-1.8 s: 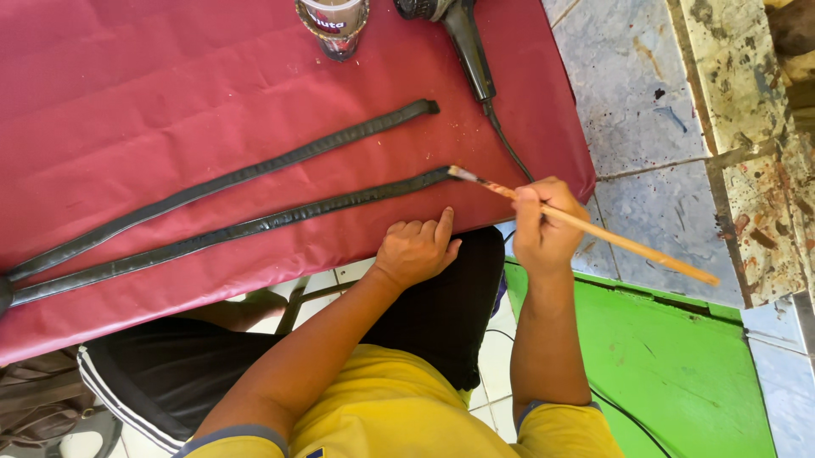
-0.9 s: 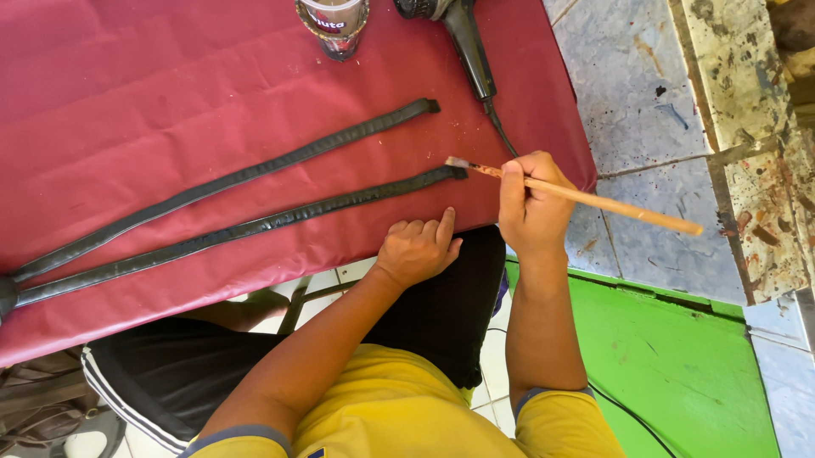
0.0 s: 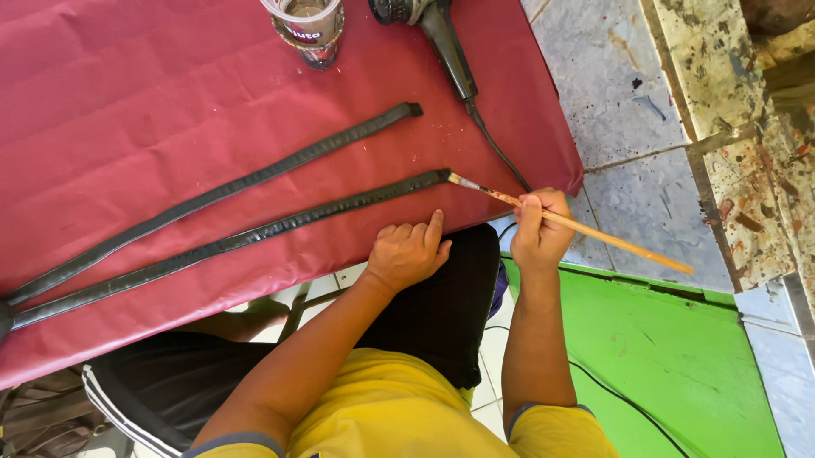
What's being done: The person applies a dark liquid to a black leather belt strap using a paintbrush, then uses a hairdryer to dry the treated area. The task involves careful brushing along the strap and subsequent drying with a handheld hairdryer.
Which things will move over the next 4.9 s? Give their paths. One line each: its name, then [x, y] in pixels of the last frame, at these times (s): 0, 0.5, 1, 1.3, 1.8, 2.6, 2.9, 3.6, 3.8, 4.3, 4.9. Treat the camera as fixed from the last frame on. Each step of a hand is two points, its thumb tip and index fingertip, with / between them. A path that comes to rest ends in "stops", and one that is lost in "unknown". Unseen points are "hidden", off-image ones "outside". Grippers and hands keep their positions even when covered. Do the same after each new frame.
wooden-handled paintbrush: [569, 223] [569, 236] [565, 222] [562, 213] [525, 218] [427, 222] [349, 244] [195, 260] [123, 275] [114, 265] [148, 240]
left hand: [447, 239]/[438, 212] [448, 238]/[439, 211] [448, 239]/[438, 212] [447, 240]/[438, 212] [441, 265]/[440, 226] [62, 302]/[30, 296] outside [6, 332]/outside [10, 330]/outside [13, 328]/outside [13, 326]/outside
right hand: [534, 194]/[522, 200] [535, 205]/[520, 207] [530, 195]/[518, 201] [525, 186]/[515, 191] [476, 190]/[469, 198] [380, 209]/[386, 216] [289, 237]/[299, 240] [131, 271]/[147, 276] [67, 296]/[80, 297] [61, 290]/[88, 291] [99, 271]/[118, 271]

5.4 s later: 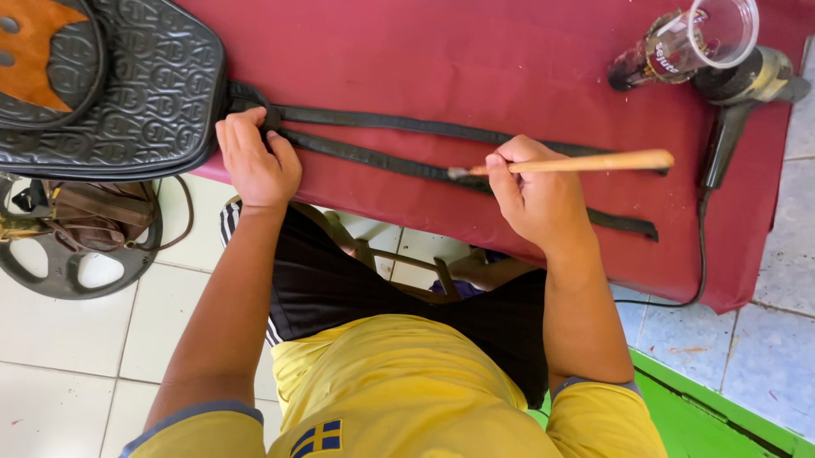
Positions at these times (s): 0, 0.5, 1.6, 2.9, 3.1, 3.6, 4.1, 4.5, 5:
wooden-handled paintbrush: [560, 165] [622, 199] [713, 267] [782, 268] [814, 279] [811, 289] [806, 308] [802, 320] [798, 326]
right hand: [494, 158]/[499, 170] [549, 180]/[551, 191] [645, 227]/[636, 235] [710, 237]/[700, 246] [738, 246]/[724, 254] [762, 256]/[746, 258] [766, 278]/[750, 279] [763, 287]/[748, 290] [764, 292]/[746, 291]

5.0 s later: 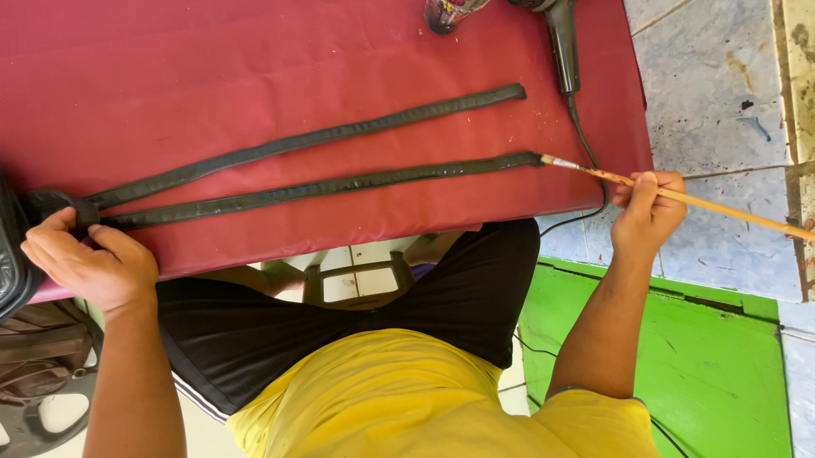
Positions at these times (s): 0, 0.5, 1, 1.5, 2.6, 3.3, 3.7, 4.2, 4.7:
wooden-handled paintbrush: [681, 197] [679, 208] [709, 192] outside outside stops
black and gray hairdryer: [558, 18] [558, 18] [558, 18] [558, 18] outside [596, 183] [424, 187] [378, 187] [370, 184]
left hand: [91, 244]/[78, 224] [93, 243]/[79, 225] [91, 239]/[77, 218] [86, 240]/[69, 220] [90, 235]/[73, 225] [85, 235]/[70, 226] [89, 230]/[76, 220] [88, 226]/[80, 216] [155, 292]/[130, 290]
right hand: [651, 174]/[637, 180] [647, 183]/[633, 187] [697, 166]/[679, 170] outside [562, 52]/[591, 36] [581, 259]/[555, 228] [442, 253]/[414, 236] [395, 252]/[377, 236] [393, 250]/[374, 238]

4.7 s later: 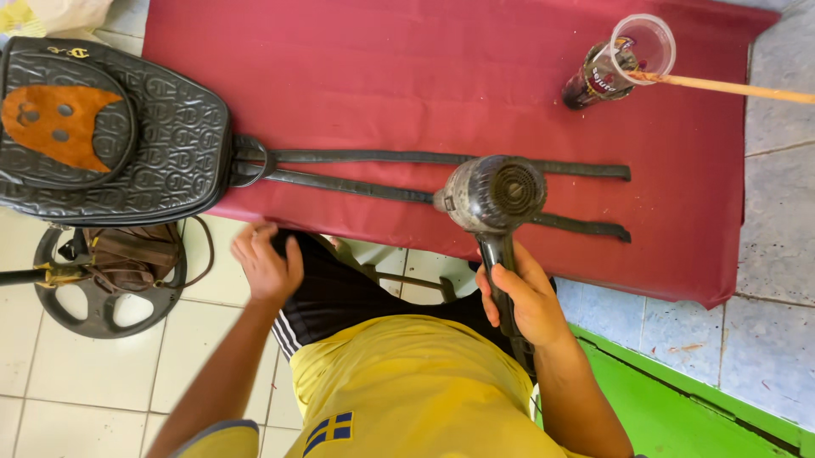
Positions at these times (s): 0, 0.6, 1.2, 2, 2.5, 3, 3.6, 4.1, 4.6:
black and gray hairdryer: [494, 210] [434, 197] [350, 188] [326, 184] [319, 182] [301, 184] stops
left hand: [290, 238]/[275, 230] [317, 270]/[312, 241] [302, 252]/[298, 239] [296, 249]/[287, 240] stops
right hand: [494, 267]/[479, 253] [459, 257]/[444, 244] [403, 247]/[386, 234] [389, 239]/[382, 234] [383, 239]/[372, 232] [376, 239]/[363, 231] stops

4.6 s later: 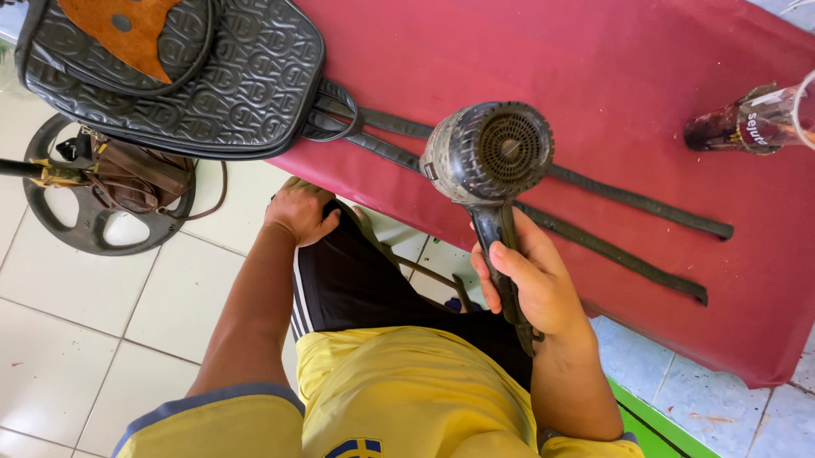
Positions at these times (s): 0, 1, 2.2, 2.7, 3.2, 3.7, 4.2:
black and gray hairdryer: [489, 176] [492, 175] [513, 184] [517, 187] [516, 185] [494, 175] [486, 178]
right hand: [491, 248]/[471, 229] [492, 243]/[479, 233] [516, 256]/[496, 239] [518, 258]/[498, 242] [518, 255]/[500, 241] [497, 245]/[484, 239] [488, 248]/[476, 236]

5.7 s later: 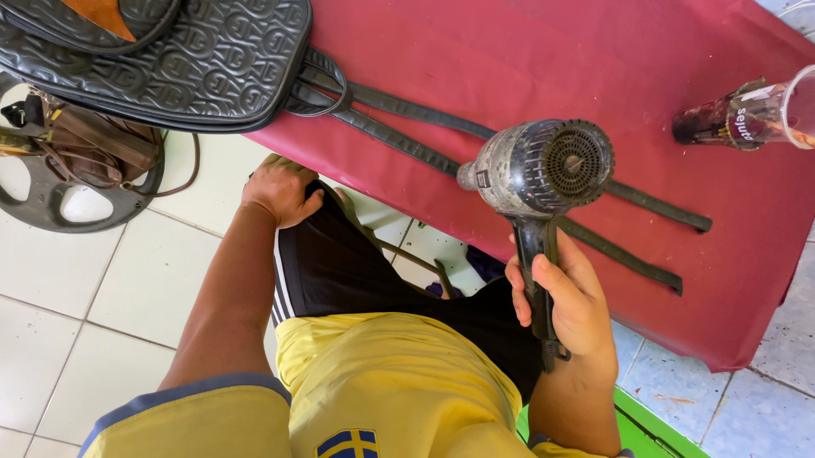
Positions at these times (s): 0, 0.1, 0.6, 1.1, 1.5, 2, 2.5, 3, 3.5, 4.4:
black and gray hairdryer: [536, 188] [538, 189] [554, 194] [569, 197] [576, 201] [583, 207] [596, 214] [603, 220] [614, 227] [644, 252]
left hand: [321, 194]/[308, 182] [321, 194]/[308, 182] [321, 194]/[309, 182] [321, 194]/[308, 183] [320, 193]/[308, 183] [321, 193]/[308, 183] [321, 193]/[309, 181] [320, 191]/[311, 179] [322, 186]/[316, 174] [356, 277]/[357, 249]
right hand: [535, 259]/[511, 240] [536, 259]/[513, 241] [551, 263]/[527, 244] [565, 268]/[538, 248] [571, 271]/[545, 249] [575, 277]/[550, 253] [588, 280]/[562, 257] [596, 285]/[570, 261] [602, 287]/[577, 268] [631, 306]/[606, 301]

